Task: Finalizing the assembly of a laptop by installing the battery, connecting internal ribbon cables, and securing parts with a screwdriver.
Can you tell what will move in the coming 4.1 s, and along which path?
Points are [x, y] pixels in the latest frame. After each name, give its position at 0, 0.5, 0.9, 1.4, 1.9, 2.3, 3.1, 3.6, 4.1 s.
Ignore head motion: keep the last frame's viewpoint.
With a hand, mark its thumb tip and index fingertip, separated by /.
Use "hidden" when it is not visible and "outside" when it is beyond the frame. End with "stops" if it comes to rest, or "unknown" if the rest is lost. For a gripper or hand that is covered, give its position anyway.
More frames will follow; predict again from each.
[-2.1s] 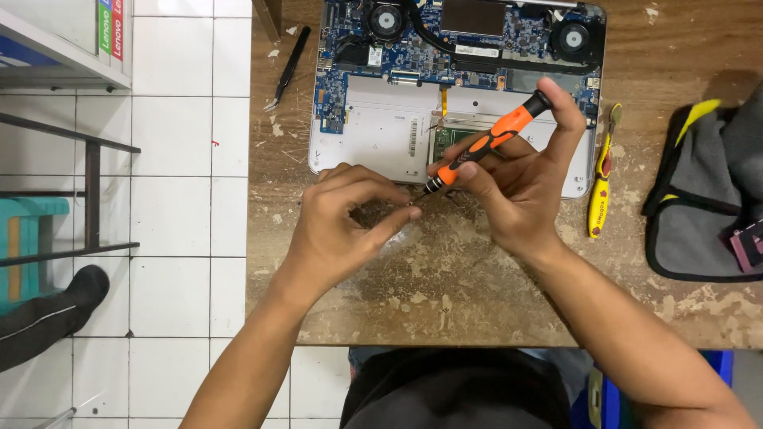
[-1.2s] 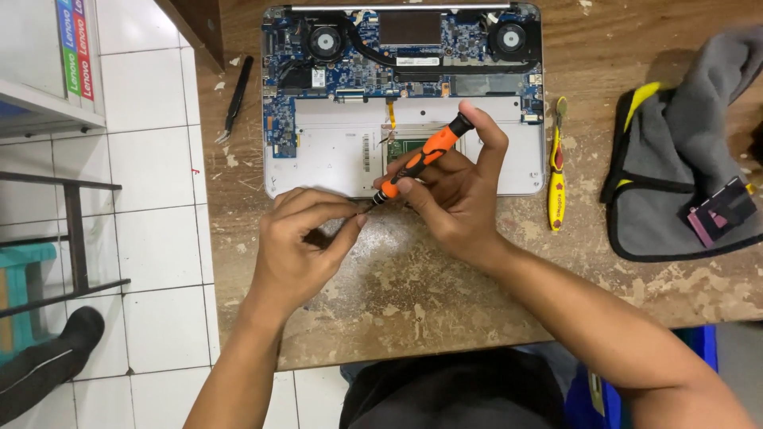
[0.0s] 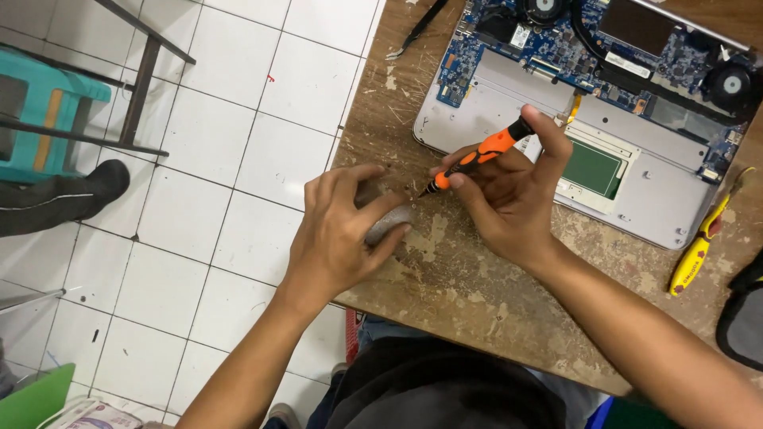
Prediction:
orange and black screwdriver: [480, 155] [489, 147] [519, 143] [521, 145] [519, 148] [550, 148] [613, 156] [670, 161] [694, 153]
tiny screw: hidden hidden [448, 203] [450, 207] [454, 203] [471, 198] [519, 194] [555, 191] hidden
left hand: [406, 226]/[402, 199] [410, 222]/[402, 196] [453, 213]/[444, 201] [452, 213]/[444, 207] [454, 211]/[452, 201] [473, 206]/[469, 200] [518, 207]/[513, 195] [556, 202]/[551, 194] [534, 200]/[544, 175]
right hand: [457, 177]/[520, 118] [464, 169]/[532, 103] [504, 162]/[566, 94] [507, 162]/[565, 93] [506, 162]/[563, 97] [530, 164]/[610, 103] [593, 170]/[686, 118] [632, 173]/outside [649, 163]/outside

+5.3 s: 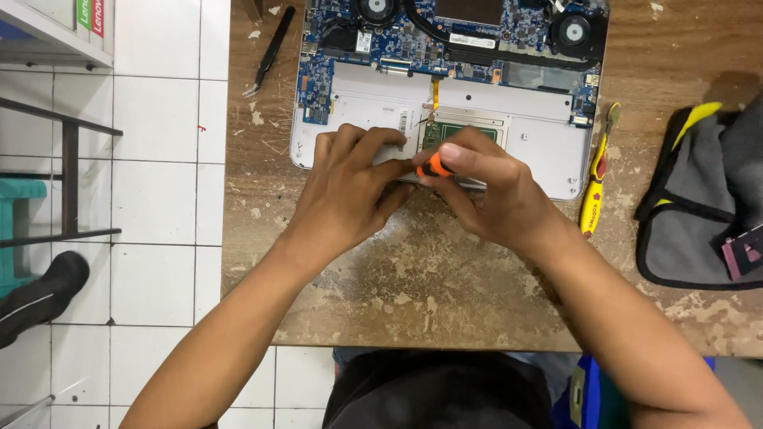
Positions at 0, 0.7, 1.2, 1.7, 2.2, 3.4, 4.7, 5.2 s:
orange and black screwdriver: [436, 166] [432, 159] [442, 154] [476, 151] [364, 168] [304, 151] [442, 139] [538, 143]
tiny screw: hidden hidden hidden hidden hidden hidden [380, 188] [462, 178]
left hand: [410, 191]/[416, 165] [392, 190]/[400, 182] [384, 184]/[406, 173] [246, 199]/[271, 190] [267, 228]/[251, 200] [264, 224]/[253, 197] [377, 194]/[378, 188] [466, 185]/[460, 184]
right hand: [431, 180]/[446, 146] [420, 173]/[435, 130] [431, 170]/[455, 114] [444, 159]/[525, 120] [353, 183]/[382, 129] [298, 169]/[316, 109] [436, 146]/[490, 88] [527, 153]/[601, 105]

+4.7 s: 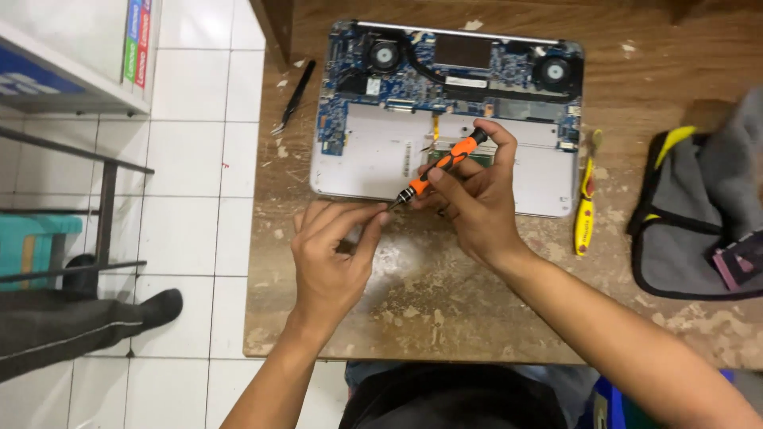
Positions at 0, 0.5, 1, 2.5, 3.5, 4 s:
orange and black screwdriver: [441, 167] [525, 168] [536, 170] [524, 168] stops
tiny screw: [387, 209] [459, 199] [478, 191] [467, 183] stops
left hand: [385, 214]/[386, 209] [463, 205]/[458, 204] [478, 194]/[474, 189] [466, 190]/[465, 178] stops
right hand: [436, 173]/[481, 124] [516, 177]/[578, 134] [525, 177]/[592, 140] [523, 171]/[577, 145] stops

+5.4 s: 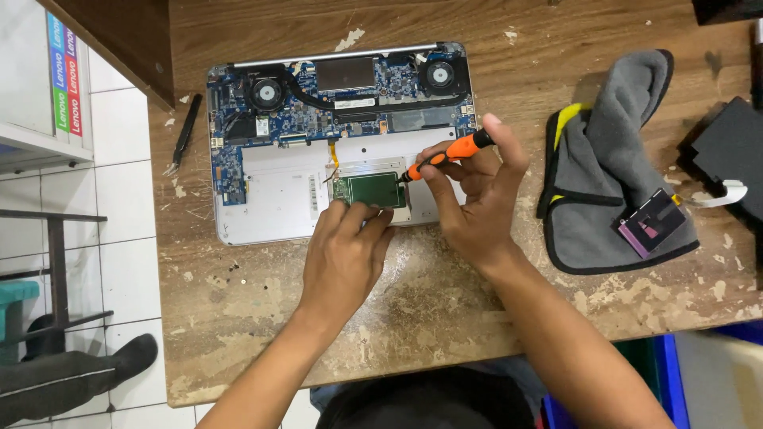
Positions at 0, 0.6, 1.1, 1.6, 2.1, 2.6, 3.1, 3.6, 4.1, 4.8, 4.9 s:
orange and black screwdriver: [447, 155] [442, 164] [439, 167] [440, 166] [438, 153] [435, 147] [425, 150] [415, 152] [410, 154] [405, 145] [419, 140]
left hand: [391, 228]/[389, 219] [408, 231]/[390, 213] [412, 216]/[395, 185] [410, 216]/[395, 182] [412, 223]/[400, 179] [416, 222]/[403, 176] [417, 227]/[403, 176] [419, 224]/[401, 180] [421, 226]/[401, 178] [414, 218]/[401, 178] [413, 219]/[400, 177]
right hand: [425, 169]/[495, 118] [427, 177]/[463, 130] [422, 184]/[457, 136] [424, 183]/[466, 134] [429, 168]/[461, 124] [426, 161]/[456, 119] [418, 163]/[433, 124] [409, 162]/[417, 130] [405, 163]/[408, 130] [402, 156]/[396, 119] [404, 155]/[419, 109]

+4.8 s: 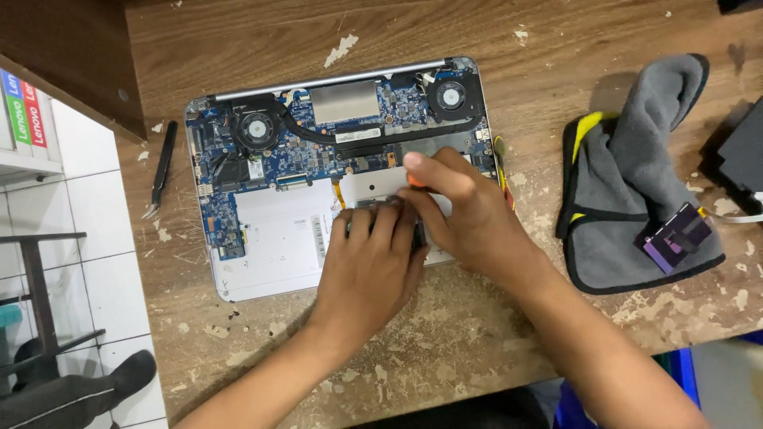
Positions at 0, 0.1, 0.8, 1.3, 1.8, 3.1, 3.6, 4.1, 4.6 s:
orange and black screwdriver: [416, 179] [430, 171] [428, 173] [432, 178] [432, 177] [301, 286] [238, 297] [299, 281] [412, 264]
tiny screw: hidden hidden hidden hidden hidden hidden hidden [245, 361] [342, 328]
left hand: [425, 249]/[408, 206] [424, 250]/[408, 205] [425, 248]/[410, 201] [426, 249]/[406, 202] [427, 249]/[405, 204] [214, 350]/[206, 347] [225, 347]/[210, 340] [250, 368]/[238, 349] [349, 333]/[336, 328]
right hand: [411, 188]/[406, 155] [412, 184]/[431, 141] [421, 188]/[428, 145] [410, 188]/[431, 150] [412, 189]/[438, 153] [290, 299]/[308, 253] [237, 314]/[229, 276] [281, 299]/[322, 225] [390, 280]/[451, 214]

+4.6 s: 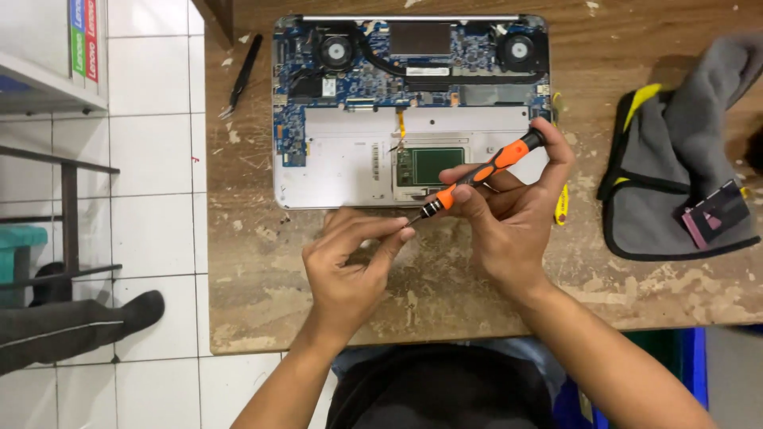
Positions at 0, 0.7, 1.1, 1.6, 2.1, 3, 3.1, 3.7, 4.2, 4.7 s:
orange and black screwdriver: [483, 174] [548, 157] [538, 113] [516, 108] [507, 113] [493, 111] [496, 114] [484, 115] [548, 105] [431, 177]
tiny screw: [408, 225] [462, 185] hidden hidden hidden hidden hidden hidden hidden hidden
left hand: [413, 231]/[403, 223] [471, 196]/[459, 168] [481, 186]/[471, 151] [482, 189]/[474, 134] [483, 193]/[469, 139] [485, 192]/[469, 138] [484, 193]/[469, 141] [485, 192]/[469, 140] [480, 195]/[467, 146] [375, 227]/[373, 227]
right hand: [461, 184]/[527, 132] [524, 163]/[601, 132] [503, 135]/[598, 71] [494, 127]/[543, 73] [490, 135]/[525, 88] [498, 126]/[499, 87] [478, 126]/[505, 81] [482, 130]/[488, 91] [521, 119]/[617, 70] [409, 191]/[465, 136]

